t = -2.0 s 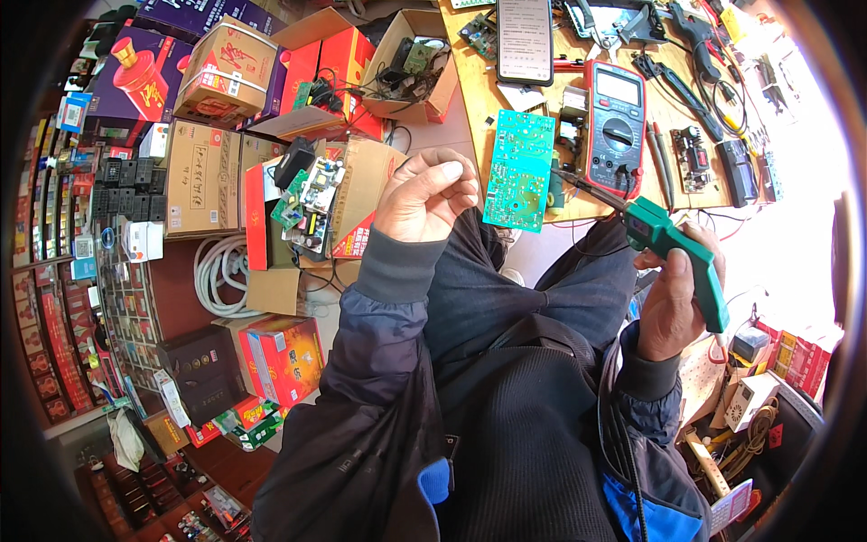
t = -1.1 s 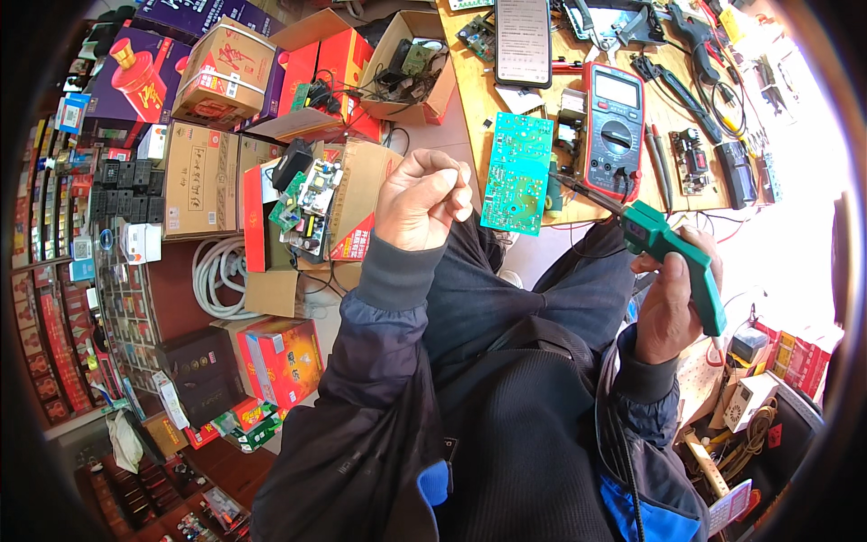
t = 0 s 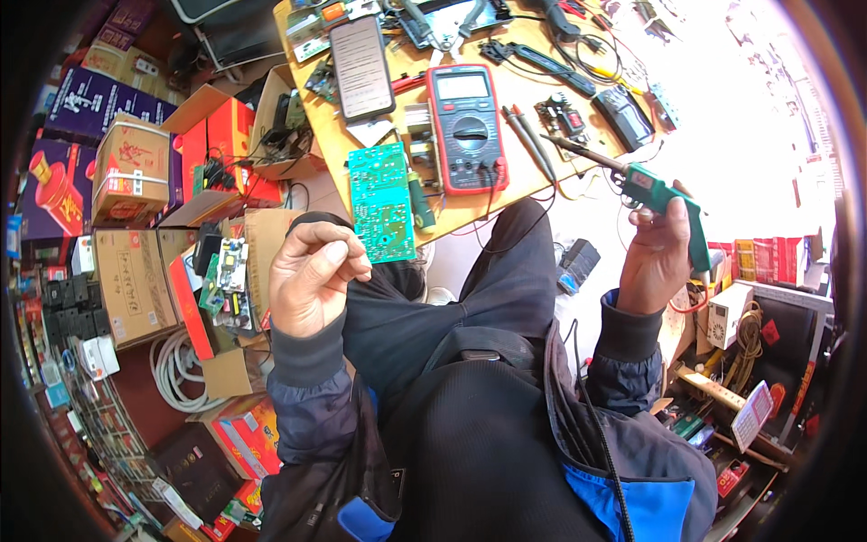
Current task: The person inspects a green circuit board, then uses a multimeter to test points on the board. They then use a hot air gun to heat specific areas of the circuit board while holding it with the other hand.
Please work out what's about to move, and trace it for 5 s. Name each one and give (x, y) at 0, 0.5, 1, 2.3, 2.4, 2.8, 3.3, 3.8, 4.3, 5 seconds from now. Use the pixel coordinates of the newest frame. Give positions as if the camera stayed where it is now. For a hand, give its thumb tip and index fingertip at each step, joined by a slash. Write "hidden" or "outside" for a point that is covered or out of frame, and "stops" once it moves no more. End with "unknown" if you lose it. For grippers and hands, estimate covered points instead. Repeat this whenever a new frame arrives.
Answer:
green soldering gun: (648, 187) (699, 226) (723, 254) (759, 153) (756, 109) (702, 51) (690, 37) (664, 51) (668, 61) (668, 61)
red multimeter probe: (526, 141) (526, 141) (526, 141) (526, 141) (526, 141) (526, 141) (526, 141) (526, 141) (523, 134) (574, 167)
black multimeter probe: (535, 140) (535, 140) (535, 140) (535, 140) (535, 140) (535, 140) (535, 140) (535, 140) (530, 132) (583, 170)
left hand: (332, 247)/(337, 232) (537, 168)/(531, 165) (511, 162)/(508, 161) (530, 301)/(536, 294) (524, 299)/(530, 292) (505, 294)/(509, 288) (500, 300)/(504, 291) (496, 303)/(500, 296) (510, 306)/(512, 299) (528, 264)/(528, 244)
right hand: (678, 207)/(674, 182) (706, 236)/(699, 211) (707, 258)/(703, 235) (758, 169)/(751, 152) (758, 121)/(751, 109) (710, 44)/(699, 45) (691, 21)/(683, 33) (660, 39)/(654, 46) (547, 149)/(554, 136) (576, 198)/(595, 176)

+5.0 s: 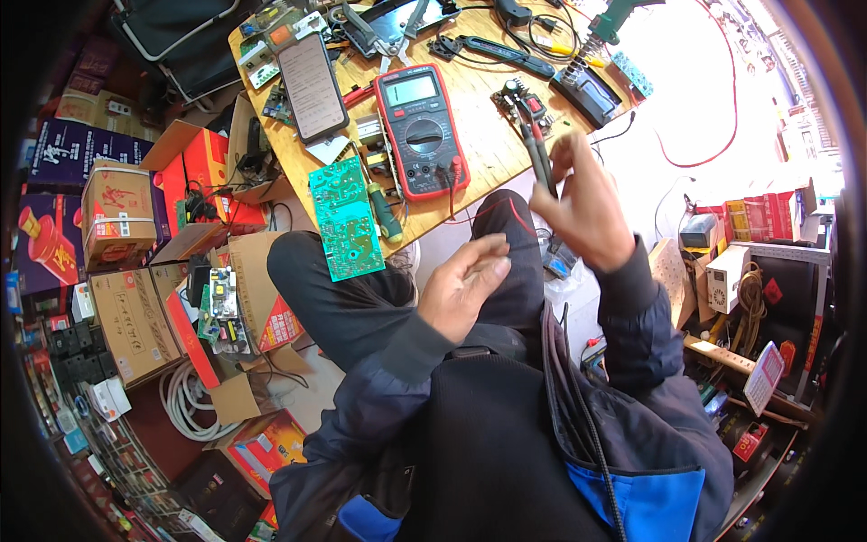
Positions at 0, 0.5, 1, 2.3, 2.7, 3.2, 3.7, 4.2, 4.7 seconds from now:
red multimeter probe: (534, 154) (528, 214) (514, 203) (513, 201) (509, 196) (513, 193) (513, 194) (524, 195) (527, 193)
black multimeter probe: (545, 156) (490, 235) (490, 230) (493, 230) (493, 230) (492, 229) (492, 229) (496, 226) (499, 226)
left hand: (501, 260)/(501, 238) (490, 226)/(504, 234) (487, 211)/(502, 222) (487, 210)/(506, 222) (488, 210)/(506, 223) (488, 210)/(505, 223) (487, 211)/(505, 222) (492, 209)/(509, 220) (496, 209)/(513, 219)
right hand: (543, 185)/(559, 160) (524, 235)/(528, 226) (520, 218)/(514, 216) (521, 215)/(515, 218) (521, 211)/(515, 215) (524, 205)/(516, 208) (524, 206)/(516, 210) (532, 207)/(523, 210) (535, 207)/(527, 208)

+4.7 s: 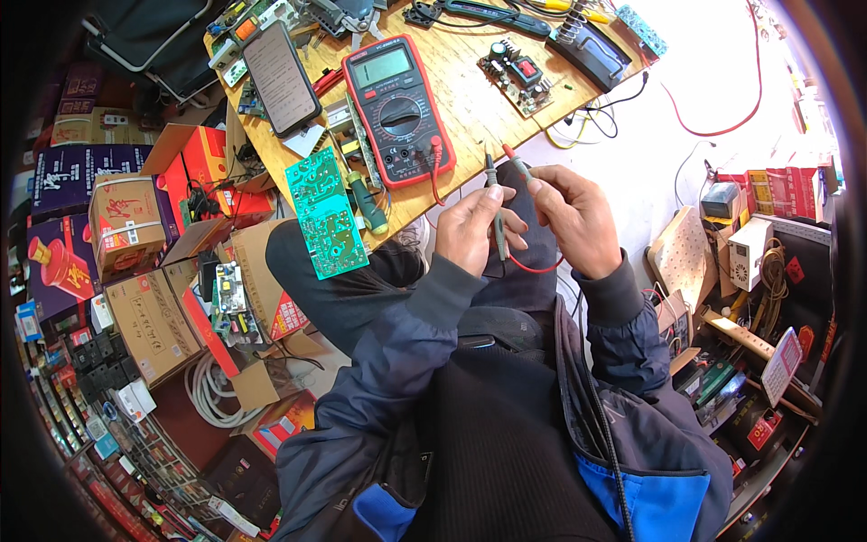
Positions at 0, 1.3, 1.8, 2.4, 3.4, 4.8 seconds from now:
red multimeter probe: (523, 171) (512, 169) (503, 174) (502, 173) (535, 161) (465, 94)
black multimeter probe: (496, 207) (497, 211) (496, 212) (496, 212) (487, 211) (486, 85)
left hand: (491, 188)/(513, 197) (494, 189)/(515, 198) (493, 188)/(514, 205) (493, 188)/(516, 208) (482, 194)/(506, 192) (441, 265)/(465, 249)
right hand: (535, 185)/(527, 185) (529, 187)/(522, 190) (516, 184)/(507, 189) (515, 183)/(505, 189) (542, 186)/(536, 172) (492, 138)/(504, 137)

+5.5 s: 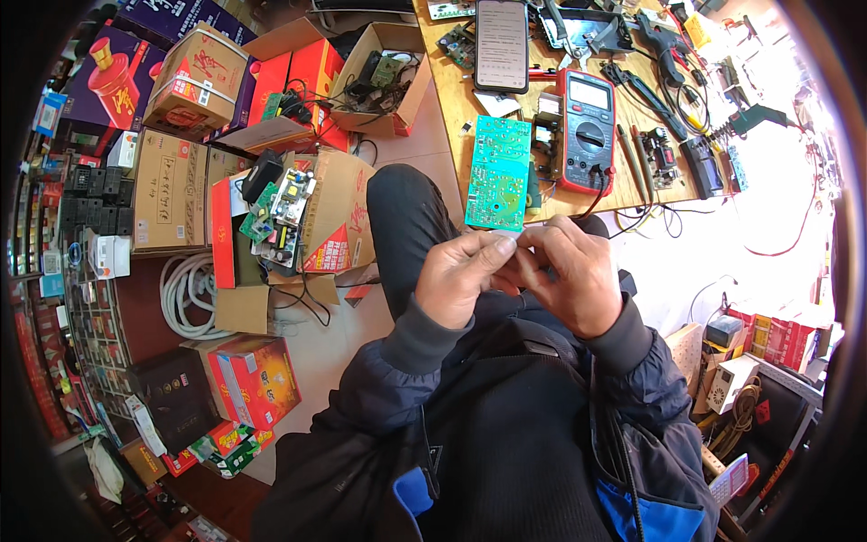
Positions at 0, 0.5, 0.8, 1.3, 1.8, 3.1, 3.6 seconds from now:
green circuit board: (499, 173) (499, 173) (499, 175) (513, 169) (516, 165) (488, 190) (484, 183)
tiny electronic component: (516, 237) (489, 216) hidden hidden hidden hidden (478, 195)
left hand: (502, 238)/(519, 248) (467, 215)/(483, 219) (437, 186)/(447, 187) (480, 180)/(493, 174) (495, 190)/(508, 182) (447, 194)/(457, 193) (466, 199)/(474, 204)
right hand: (523, 257)/(529, 245) (521, 238)/(519, 212) (533, 230)/(541, 203) (498, 226)/(540, 171) (520, 203)/(544, 176) (486, 250)/(526, 179) (494, 213)/(497, 192)

